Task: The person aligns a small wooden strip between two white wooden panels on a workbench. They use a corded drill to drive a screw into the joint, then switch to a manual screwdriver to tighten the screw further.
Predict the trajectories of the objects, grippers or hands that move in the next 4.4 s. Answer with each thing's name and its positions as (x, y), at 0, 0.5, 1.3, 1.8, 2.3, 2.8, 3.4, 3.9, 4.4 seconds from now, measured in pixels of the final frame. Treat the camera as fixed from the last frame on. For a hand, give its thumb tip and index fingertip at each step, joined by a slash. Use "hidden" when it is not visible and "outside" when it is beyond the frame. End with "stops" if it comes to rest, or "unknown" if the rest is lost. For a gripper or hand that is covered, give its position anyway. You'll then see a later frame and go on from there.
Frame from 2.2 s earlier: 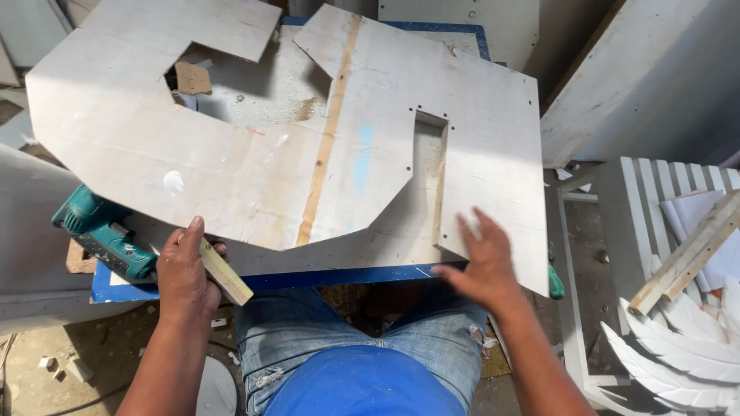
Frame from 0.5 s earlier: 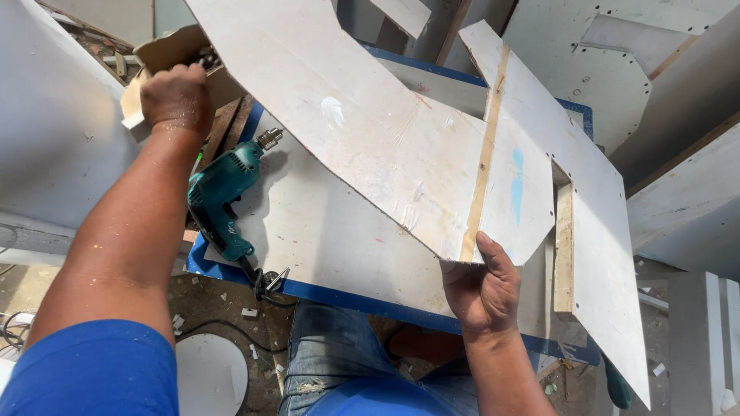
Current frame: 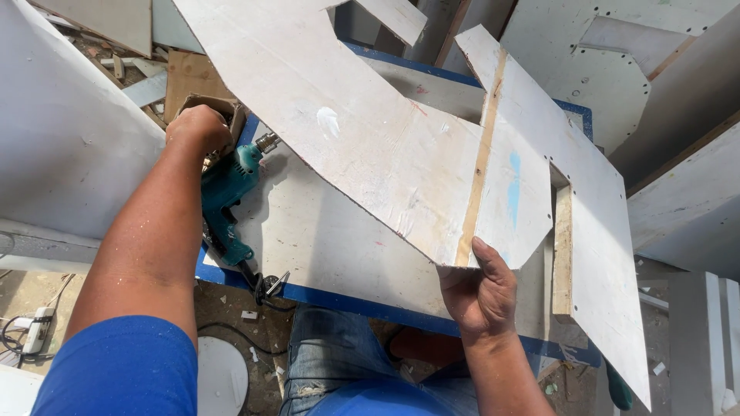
white cut-out plywood panel: (482, 162) (508, 160) (541, 179) (525, 184) (491, 209) (468, 238) (497, 258) (504, 258) (422, 192)
small wooden strip: hidden hidden hidden hidden (141, 230) (115, 242) hidden hidden hidden
teal corded drill: (225, 191) (225, 191) (225, 191) (225, 191) (230, 221) (204, 266) (200, 275) (124, 336) (100, 391)
cardboard box of screws: (210, 119) (203, 111) (191, 153) stops
left hand: (227, 136)/(229, 134) (260, 119)/(251, 117) (307, 92)/(294, 92) (302, 122)/(265, 121) (261, 233)/(210, 201) (231, 230)/(187, 204) (203, 236)/(181, 242) (162, 326)/(90, 332) (129, 391)/(64, 408)
right hand: (475, 246)/(465, 219) (514, 237)/(501, 209) (539, 279)/(526, 255) (529, 279)/(513, 255) (478, 307)/(469, 278) (458, 327)/(446, 303) (499, 347)/(487, 336) (510, 357)/(496, 340) (374, 251)/(372, 249)

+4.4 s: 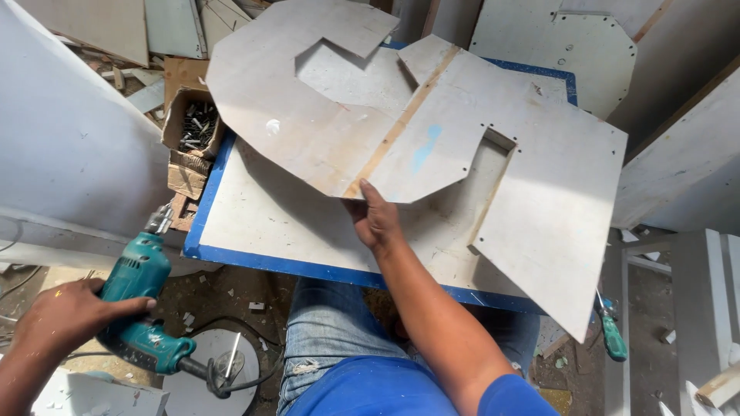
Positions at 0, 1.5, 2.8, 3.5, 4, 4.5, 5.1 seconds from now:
white cut-out plywood panel: (399, 125) (390, 143) (392, 138) (401, 134) (410, 127) (405, 135) (403, 136)
small wooden strip: hidden hidden (267, 253) (299, 221) (300, 220) (297, 201) (316, 225)
teal corded drill: (133, 289) (205, 225) (217, 205) stops
left hand: (157, 303)/(104, 317) (226, 235)/(190, 246) (308, 193)/(281, 192) (296, 172)/(287, 181) (304, 182)/(299, 180) (296, 161)/(286, 163) (314, 183)/(288, 179)
right hand: (361, 181)/(360, 183) (569, 257)/(596, 249) (589, 269)/(579, 262) (606, 276)/(600, 265) (617, 273)/(617, 258) (573, 301)/(570, 285) (557, 303)/(549, 303)

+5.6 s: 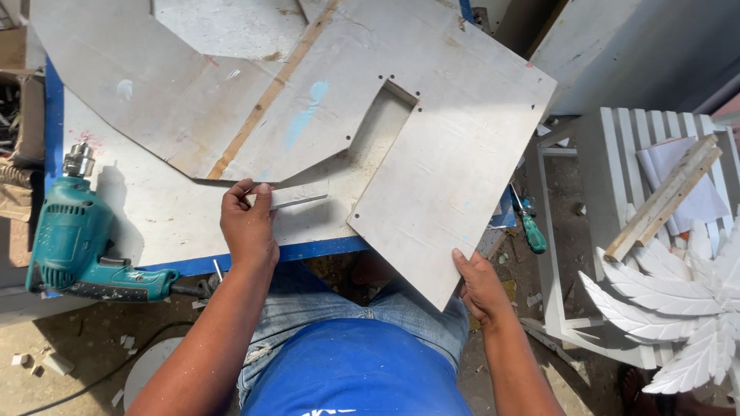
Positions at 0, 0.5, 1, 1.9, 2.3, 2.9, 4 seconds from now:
small wooden strip: (289, 196) (295, 199) (306, 183) (308, 180) (308, 175) stops
left hand: (265, 189)/(250, 182) (276, 217)/(267, 195) (280, 209)/(261, 179) (257, 187)/(230, 178) (252, 180)/(226, 173) (256, 180)/(229, 171) (291, 193)/(257, 176)
right hand: (454, 247)/(446, 247) (477, 241)/(494, 224) (351, 180)/(349, 163) (300, 215)/(306, 178) (288, 207)/(297, 174) (299, 199)/(306, 171) (368, 148)/(347, 111)

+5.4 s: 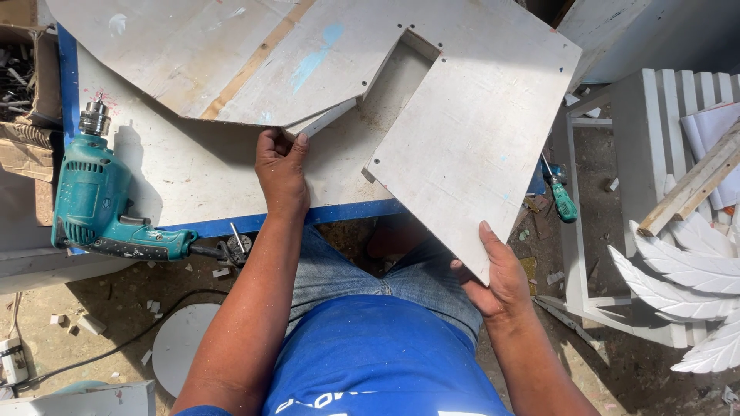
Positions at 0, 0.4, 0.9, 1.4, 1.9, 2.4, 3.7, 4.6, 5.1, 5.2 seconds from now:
white cut-out plywood panel: (266, 49) (270, 46) (270, 45) (267, 51) (267, 58) (263, 65) stops
left hand: (301, 133)/(289, 130) (306, 137)/(290, 133) (297, 130)/(289, 130) (283, 125)/(294, 132) (291, 139)/(288, 138) (293, 145)/(286, 141) (284, 137)/(293, 144) (301, 153)/(298, 145) (299, 145)/(297, 140) (299, 144)/(296, 140)
right hand: (478, 221)/(468, 221) (477, 222)/(467, 222) (476, 225)/(466, 223) (460, 230)/(451, 232) (452, 232)/(446, 234) (473, 240)/(484, 237) (358, 123)/(358, 114) (362, 112)/(347, 98) (361, 111)/(346, 99) (362, 107)/(351, 91)

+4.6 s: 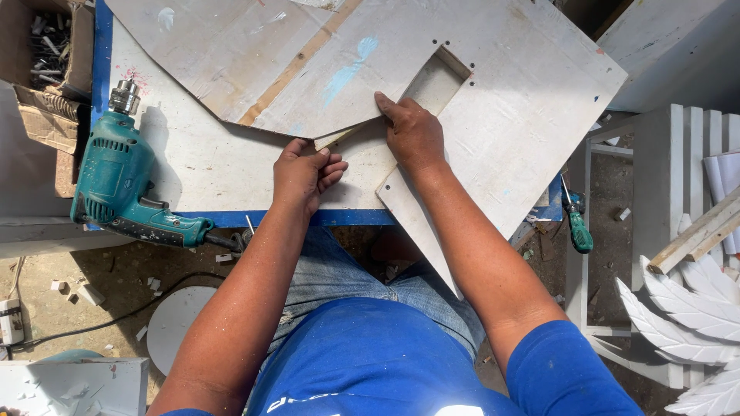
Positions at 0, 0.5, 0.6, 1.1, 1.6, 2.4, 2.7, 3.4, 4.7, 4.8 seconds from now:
left hand: (326, 151)/(322, 143) (323, 142)/(322, 137) (323, 142)/(321, 137) (324, 139)/(325, 138) (324, 140)/(324, 140) (322, 142)/(319, 138) (320, 143)/(322, 138) (320, 146)/(323, 142) (311, 159)/(306, 149) (316, 165)/(307, 152)

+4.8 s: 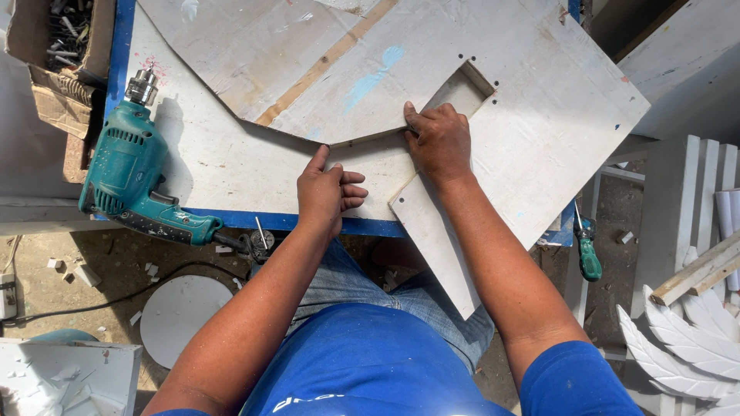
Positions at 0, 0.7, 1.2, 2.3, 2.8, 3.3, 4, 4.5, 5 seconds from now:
small wooden strip: (368, 138) (371, 144) (395, 151) stops
teal corded drill: (124, 162) (124, 162) (132, 180) (626, 214) (645, 282) (597, 194) (576, 216) (553, 195) (529, 131)
left hand: (334, 168)/(324, 153) (247, 163)/(210, 123) (169, 190)/(108, 174) (383, 131)/(376, 143) (415, 139)/(417, 105) (405, 164)/(420, 104) (355, 154)/(320, 148) (347, 159)/(339, 144) (348, 170)/(343, 155)
right hand: (408, 131)/(405, 113) (424, 135)/(412, 123) (319, 272)/(294, 247) (543, 321)/(564, 235) (613, 346)/(581, 292) (595, 253)/(598, 224) (573, 274)/(573, 236) (561, 258)/(559, 223) (555, 174)/(542, 153)

